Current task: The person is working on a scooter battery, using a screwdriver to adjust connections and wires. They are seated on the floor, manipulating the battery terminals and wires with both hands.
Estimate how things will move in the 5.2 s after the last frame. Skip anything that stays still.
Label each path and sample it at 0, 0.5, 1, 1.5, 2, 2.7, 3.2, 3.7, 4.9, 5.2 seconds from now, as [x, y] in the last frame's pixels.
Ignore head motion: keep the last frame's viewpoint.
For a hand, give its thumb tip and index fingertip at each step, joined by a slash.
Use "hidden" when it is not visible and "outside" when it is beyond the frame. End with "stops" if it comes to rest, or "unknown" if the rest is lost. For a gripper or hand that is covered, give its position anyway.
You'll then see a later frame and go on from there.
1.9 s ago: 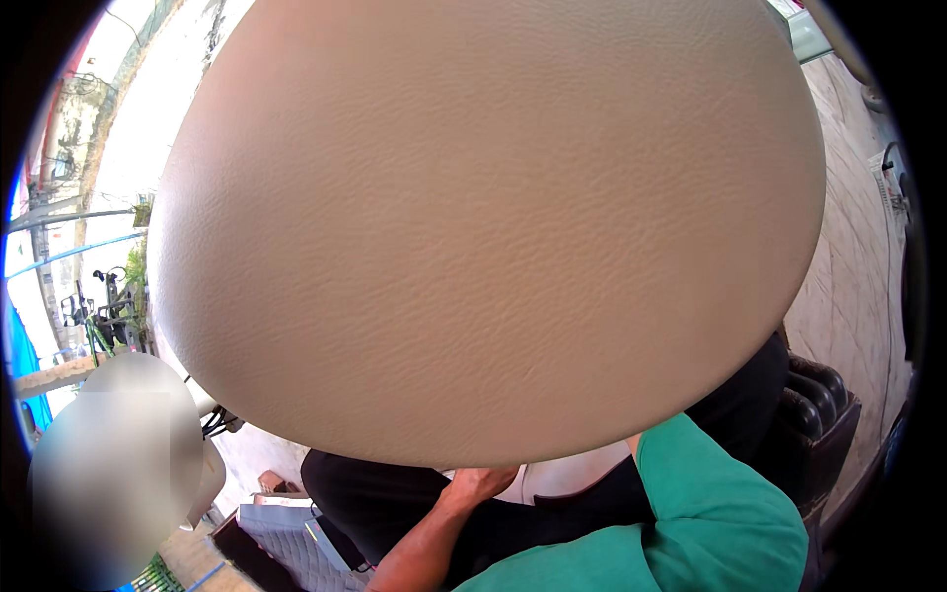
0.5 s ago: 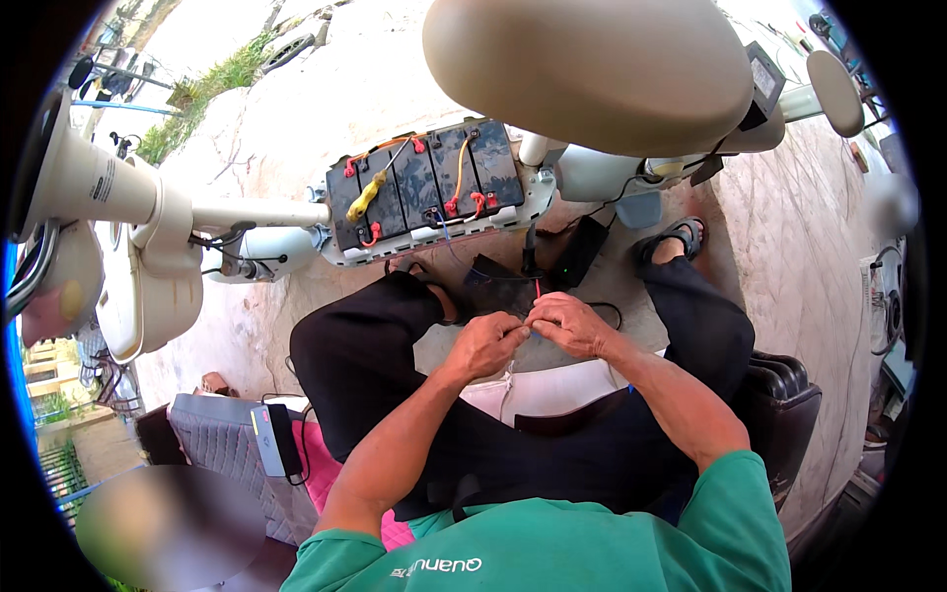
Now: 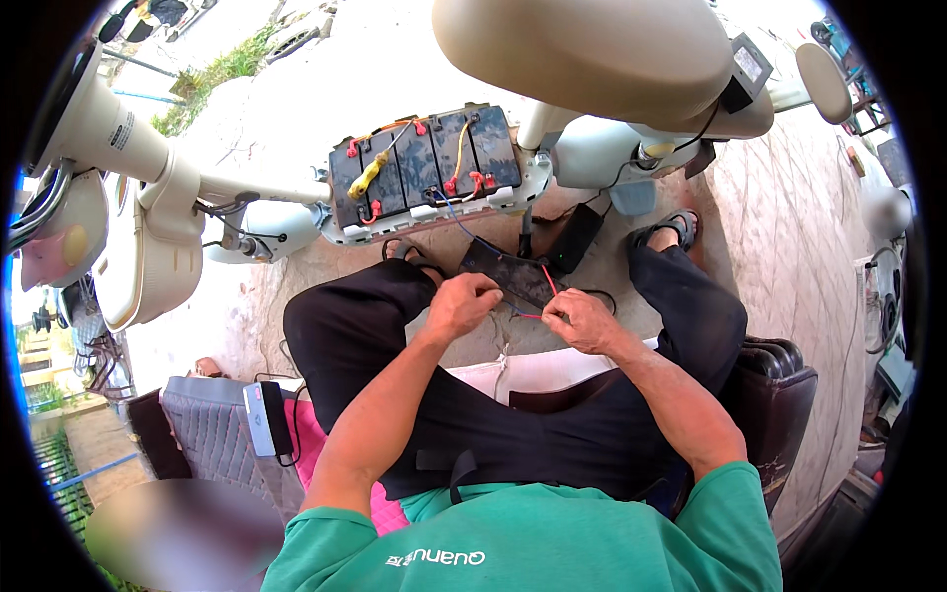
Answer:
left hand: [498, 293]/[492, 288] [477, 255]/[477, 244] [481, 253]/[478, 238] [472, 255]/[473, 246] [459, 254]/[461, 251] stops
right hand: [547, 320]/[549, 318] [556, 309]/[558, 311] [562, 312]/[566, 314] [566, 311]/[571, 314] [563, 309]/[569, 309] [568, 306]/[574, 304] [571, 312]/[576, 309] stops

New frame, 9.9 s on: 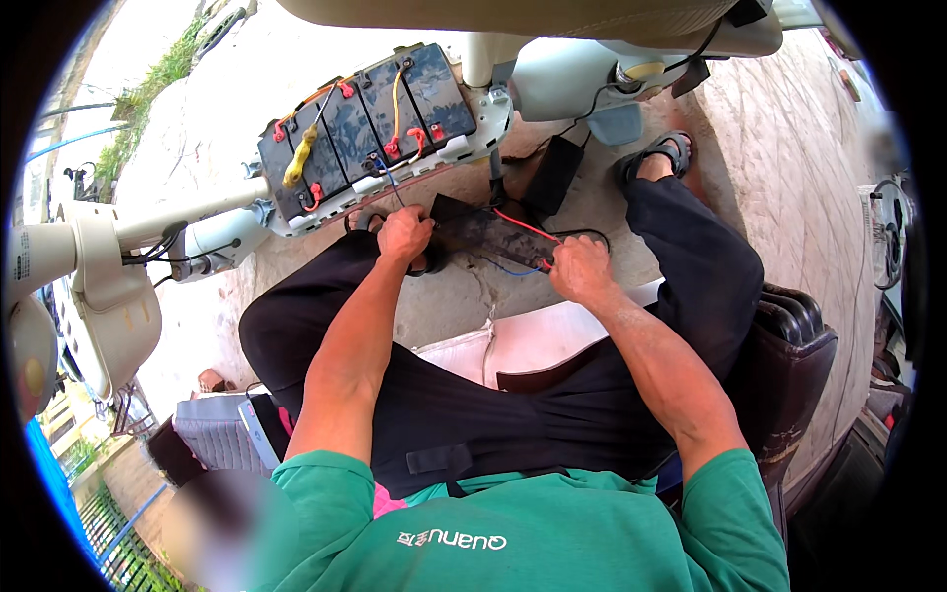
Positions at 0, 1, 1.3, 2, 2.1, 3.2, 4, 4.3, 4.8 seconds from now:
red wire lead: [527, 226] [529, 227] [529, 227] [529, 227] [529, 227] [527, 226] [531, 215] [530, 208] [557, 207]
left hand: [431, 222]/[424, 221] [431, 219]/[425, 218] [431, 220]/[424, 218] [433, 220]/[425, 220] [433, 220]/[424, 220] [431, 221]/[423, 221] [451, 199]/[445, 199] [454, 194]/[449, 195] [458, 197]/[455, 197]
right hand: [560, 267]/[563, 263] [562, 267]/[565, 260] [562, 267]/[565, 260] [564, 265]/[566, 260] [564, 264]/[566, 261] [562, 266]/[565, 260] [552, 233]/[557, 235] [553, 211]/[558, 216] [586, 196]/[583, 202]

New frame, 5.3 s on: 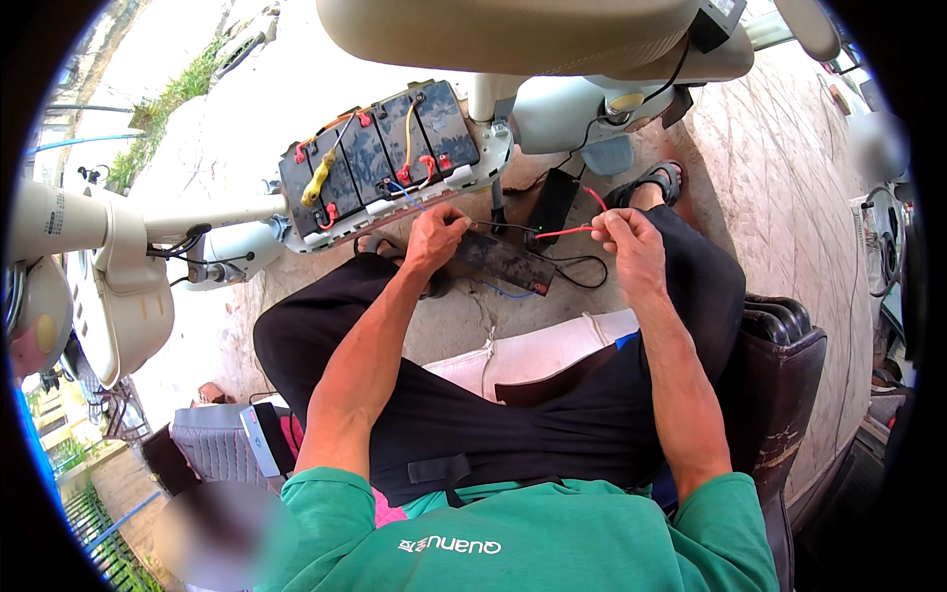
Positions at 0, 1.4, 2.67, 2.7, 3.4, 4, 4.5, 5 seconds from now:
red wire lead: [570, 229] [558, 284] [553, 275] [553, 275] [517, 304] [503, 313] stops
blue battery wire: [405, 194] [409, 206] [398, 201] [398, 201] [388, 205] [389, 211] [396, 215] [397, 217]
black wire lead: [500, 225] [491, 248] [481, 240] [482, 240] [466, 249] [460, 269] [464, 276] [466, 280]
left hand: [467, 221]/[463, 223] [456, 237]/[459, 234] [443, 236]/[449, 226] [444, 236]/[449, 226] [426, 236]/[431, 231] [421, 256]/[422, 252] [433, 262]/[430, 257] [439, 263]/[431, 254]
right hand: [609, 212]/[599, 218] [594, 293]/[583, 298] [595, 278]/[584, 286] [595, 278]/[584, 286] [517, 363]/[520, 358] [505, 384]/[509, 380] stops

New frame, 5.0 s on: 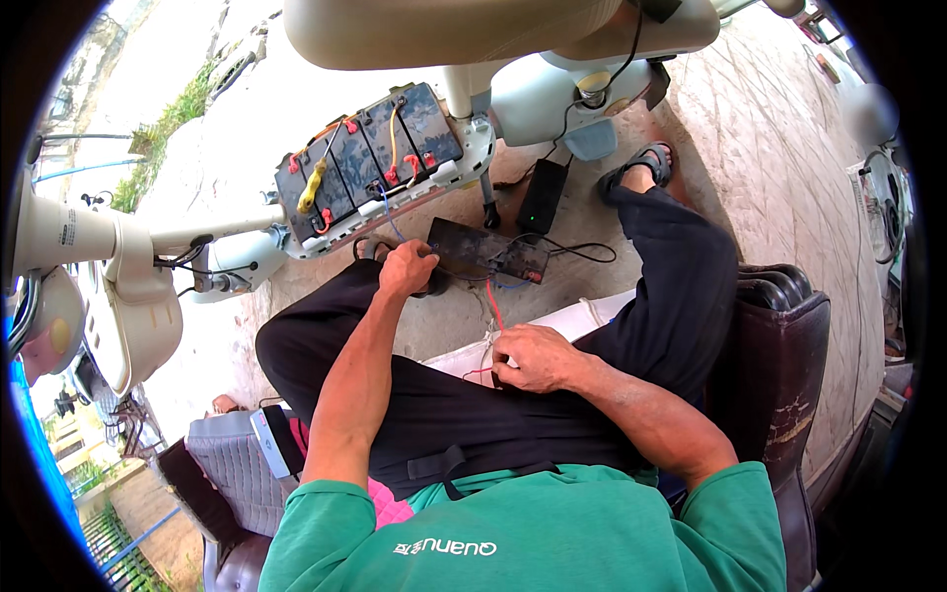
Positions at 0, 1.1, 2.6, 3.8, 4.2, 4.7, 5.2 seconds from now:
red wire lead: [494, 305] [493, 305] [495, 293] [474, 185] [447, 164] stops
black wire lead: [462, 274] [461, 267] [458, 267] [410, 224] [415, 217] [415, 219] [428, 215]
left hand: [433, 259]/[426, 251] [433, 250]/[432, 248] [427, 261]/[419, 238] [407, 165]/[407, 164] [412, 166]/[410, 168] [417, 165]/[411, 160] [427, 167]/[426, 159]
right hand: [501, 368]/[506, 365] [504, 363]/[507, 360] [520, 292]/[524, 297] [461, 159]/[469, 173] [452, 166]/[460, 176] [454, 170]/[462, 175] [451, 171]/[456, 170]

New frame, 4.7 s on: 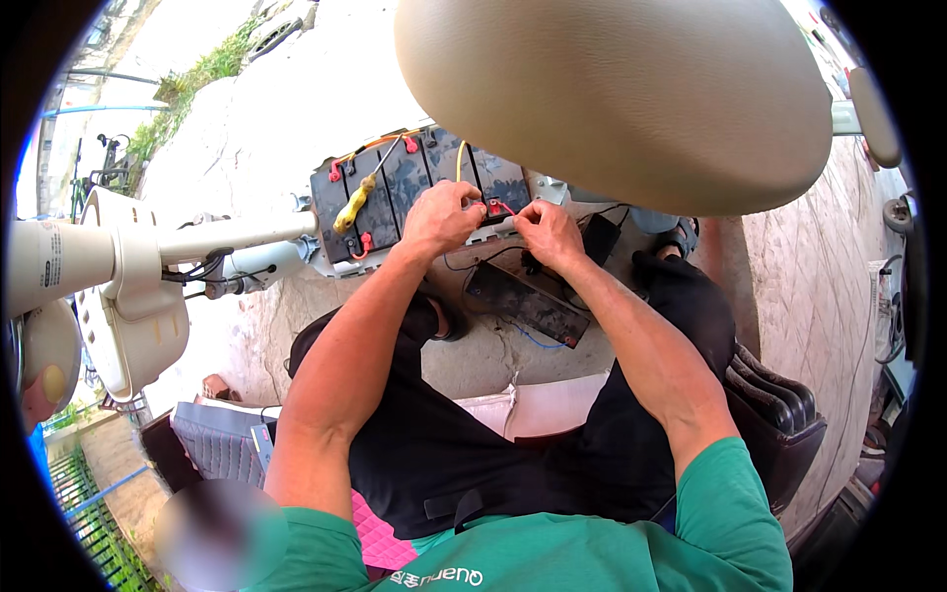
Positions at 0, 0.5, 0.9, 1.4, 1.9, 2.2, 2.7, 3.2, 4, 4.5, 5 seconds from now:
red wire lead: [507, 210] [506, 211] [501, 211] hidden hidden hidden hidden hidden hidden hidden [484, 219]
black wire lead: [466, 266] [479, 261] [487, 259] hidden hidden hidden hidden hidden hidden hidden [465, 266]
left hand: [480, 209]/[472, 198] [487, 209]/[487, 198] [487, 204]/[482, 203] [489, 202]/[479, 208] [490, 197]/[477, 193] [492, 195]/[480, 182] [494, 195]/[487, 182] [494, 197]/[482, 187] [489, 198]/[489, 181] [490, 190]/[480, 182] [445, 157]/[431, 160]
right hand: [516, 219]/[521, 223] [513, 220]/[516, 217] [509, 223]/[507, 212] [502, 244]/[490, 218] [487, 266]/[488, 245] [483, 268]/[487, 245] [480, 268]/[488, 246] [480, 266]/[489, 242] [479, 268]/[489, 244] [482, 266]/[488, 226] [494, 252]/[491, 212]

